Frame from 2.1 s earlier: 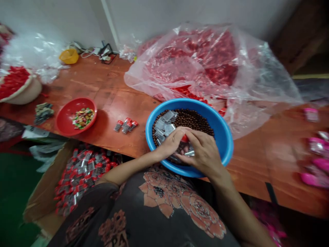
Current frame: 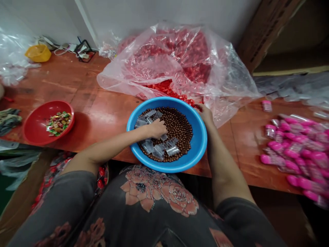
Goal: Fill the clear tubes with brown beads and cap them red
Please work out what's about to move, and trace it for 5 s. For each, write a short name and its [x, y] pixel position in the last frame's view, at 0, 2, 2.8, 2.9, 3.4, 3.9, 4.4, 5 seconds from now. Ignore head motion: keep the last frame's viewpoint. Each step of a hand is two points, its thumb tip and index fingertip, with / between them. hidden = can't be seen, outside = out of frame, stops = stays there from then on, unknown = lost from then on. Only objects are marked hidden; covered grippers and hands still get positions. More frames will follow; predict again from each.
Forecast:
clear plastic tube: hidden [173, 134] [182, 133] [183, 133] [182, 131] [181, 132] [187, 132] [173, 136]
red plastic caps: hidden hidden [223, 140] [226, 141] [216, 136] [217, 144] [217, 142] [187, 130]
left hand: [160, 137]/[163, 136] [172, 132]/[173, 132] [180, 137]/[181, 133] [180, 137]/[181, 132] [178, 135]/[180, 131] [180, 135]/[181, 133] [181, 135]/[183, 129] [170, 141]/[173, 134]
right hand: [194, 107]/[194, 104] [196, 113]/[197, 111] [225, 139]/[228, 137] [227, 140]/[230, 139] [217, 141]/[220, 134] [222, 144]/[217, 137] [220, 143]/[216, 137] [188, 131]/[183, 126]

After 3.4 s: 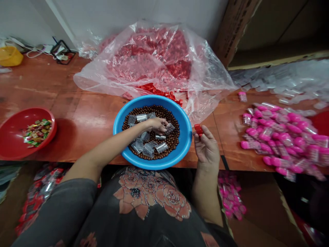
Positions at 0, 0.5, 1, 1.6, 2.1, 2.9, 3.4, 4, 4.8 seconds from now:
clear plastic tube: [170, 128] [168, 129] [173, 128] [159, 134] [156, 135] [155, 135] [153, 145] [157, 141] [155, 140]
red plastic caps: [198, 130] [200, 136] [199, 134] [172, 127] [169, 126] [158, 130] [154, 138] [158, 134] [154, 132]
left hand: [166, 133]/[168, 128] [168, 132]/[168, 130] [168, 132]/[169, 126] [156, 139]/[159, 131] [153, 139]/[156, 133] [152, 138]/[155, 132] [151, 128]/[161, 133] [150, 127]/[157, 131] [155, 134]/[152, 119]
right hand: [200, 134]/[203, 127] [204, 136]/[200, 130] [202, 135]/[199, 131] [171, 128]/[167, 123] [166, 132]/[164, 121] [153, 142]/[155, 124] [147, 151]/[147, 134] [149, 149]/[155, 127] [148, 148]/[152, 129]

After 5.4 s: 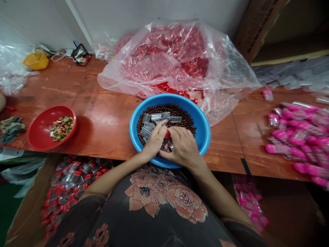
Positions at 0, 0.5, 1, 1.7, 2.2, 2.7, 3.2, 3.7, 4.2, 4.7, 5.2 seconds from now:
clear plastic tube: [167, 142] [117, 123] [114, 127] [109, 132] stops
red plastic caps: [168, 135] [117, 116] [116, 122] [114, 129] stops
clear plastic tube: hidden hidden hidden [176, 124] [175, 117] [185, 127] [185, 128] [195, 126] [178, 127] [175, 132] [174, 131]
red plastic caps: hidden hidden hidden [225, 121] [221, 144] [217, 143] [216, 146] [217, 144] [206, 132] [180, 126] [183, 125]
left hand: [167, 126]/[169, 120] [116, 112]/[117, 109] [136, 106]/[137, 106] [175, 126]/[178, 117] [173, 119]/[174, 117] [183, 129]/[185, 128] [185, 130]/[184, 128] [191, 130]/[191, 127] [176, 131]/[175, 128] [172, 135]/[176, 129] [171, 136]/[173, 129]
right hand: [161, 147]/[165, 129] [192, 119]/[202, 100] [194, 102]/[194, 97] [226, 119]/[229, 113] [226, 140]/[227, 134] [221, 143]/[221, 137] [221, 143]/[221, 138] [225, 142]/[223, 136] [210, 127]/[209, 120] [181, 129]/[179, 121] [182, 128]/[180, 118]

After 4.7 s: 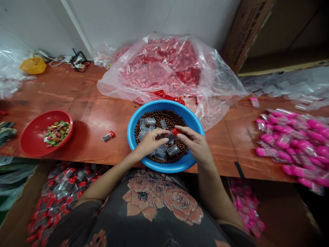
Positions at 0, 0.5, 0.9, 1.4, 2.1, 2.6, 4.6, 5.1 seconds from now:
clear plastic tube: [171, 137] [171, 136] [167, 136] [168, 140] [161, 140] [166, 137] [102, 138] [102, 138]
red plastic caps: [176, 131] [178, 130] [170, 131] [173, 134] [167, 134] [168, 129] [106, 133] [106, 133]
left hand: [169, 140]/[172, 134] [168, 141]/[170, 134] [167, 140]/[169, 133] [167, 130]/[169, 134] [160, 123]/[169, 126] [162, 117]/[176, 125] [152, 123]/[158, 124] [168, 131]/[173, 126]
right hand: [177, 134]/[175, 127] [179, 133]/[176, 123] [170, 141]/[169, 126] [162, 147]/[168, 128] [166, 146]/[169, 132] [166, 139]/[168, 121] [188, 111]/[188, 112] [213, 130]/[214, 128]

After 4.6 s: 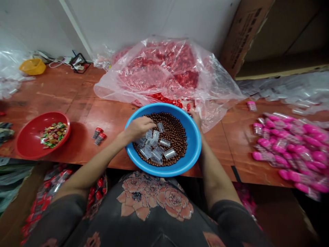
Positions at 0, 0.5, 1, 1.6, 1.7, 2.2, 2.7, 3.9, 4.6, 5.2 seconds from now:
clear plastic tube: hidden [168, 131] [178, 135] [178, 136] [171, 135] [177, 140] [178, 134] [165, 134] [164, 136] [165, 137]
red plastic caps: hidden [207, 129] [210, 142] [213, 144] [214, 145] [214, 152] [206, 139] [173, 126] [168, 128] [170, 129]
left hand: [149, 126]/[155, 127] [165, 134]/[170, 129] [176, 140]/[179, 134] [177, 138]/[178, 135] [170, 136]/[171, 134] [175, 141]/[177, 140] [175, 137]/[180, 129] [161, 136]/[167, 130] [163, 140]/[167, 131] [162, 142]/[168, 133]
right hand: [186, 114]/[185, 115] [209, 134]/[211, 132] [208, 147]/[209, 142] [208, 150]/[213, 142] [208, 150]/[215, 142] [220, 148]/[217, 142] [207, 138]/[209, 129] [174, 129]/[171, 121] [170, 131]/[166, 124] [174, 130]/[169, 121]

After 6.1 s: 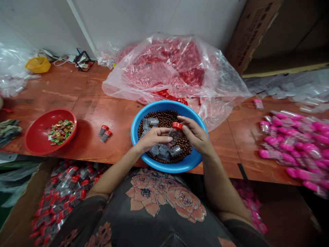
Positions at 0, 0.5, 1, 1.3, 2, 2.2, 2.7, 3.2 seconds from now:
clear plastic tube: [176, 134] [174, 132] [172, 133] [169, 139] [174, 141] [178, 139] [171, 142] [171, 146]
red plastic caps: [177, 126] [179, 125] [174, 127] [172, 131] [179, 136] [180, 132] [173, 134] [172, 138]
left hand: [173, 140]/[179, 131] [171, 137]/[175, 126] [172, 137]/[175, 126] [167, 122]/[178, 125] [173, 130]/[179, 129] [175, 132]/[181, 130] [171, 126]/[176, 128] [170, 127]/[178, 129]
right hand: [182, 126]/[177, 116] [183, 127]/[176, 121] [172, 139]/[173, 124] [165, 144]/[169, 127] [173, 141]/[177, 129] [169, 147]/[179, 123] [163, 147]/[171, 128] [164, 149]/[170, 136]

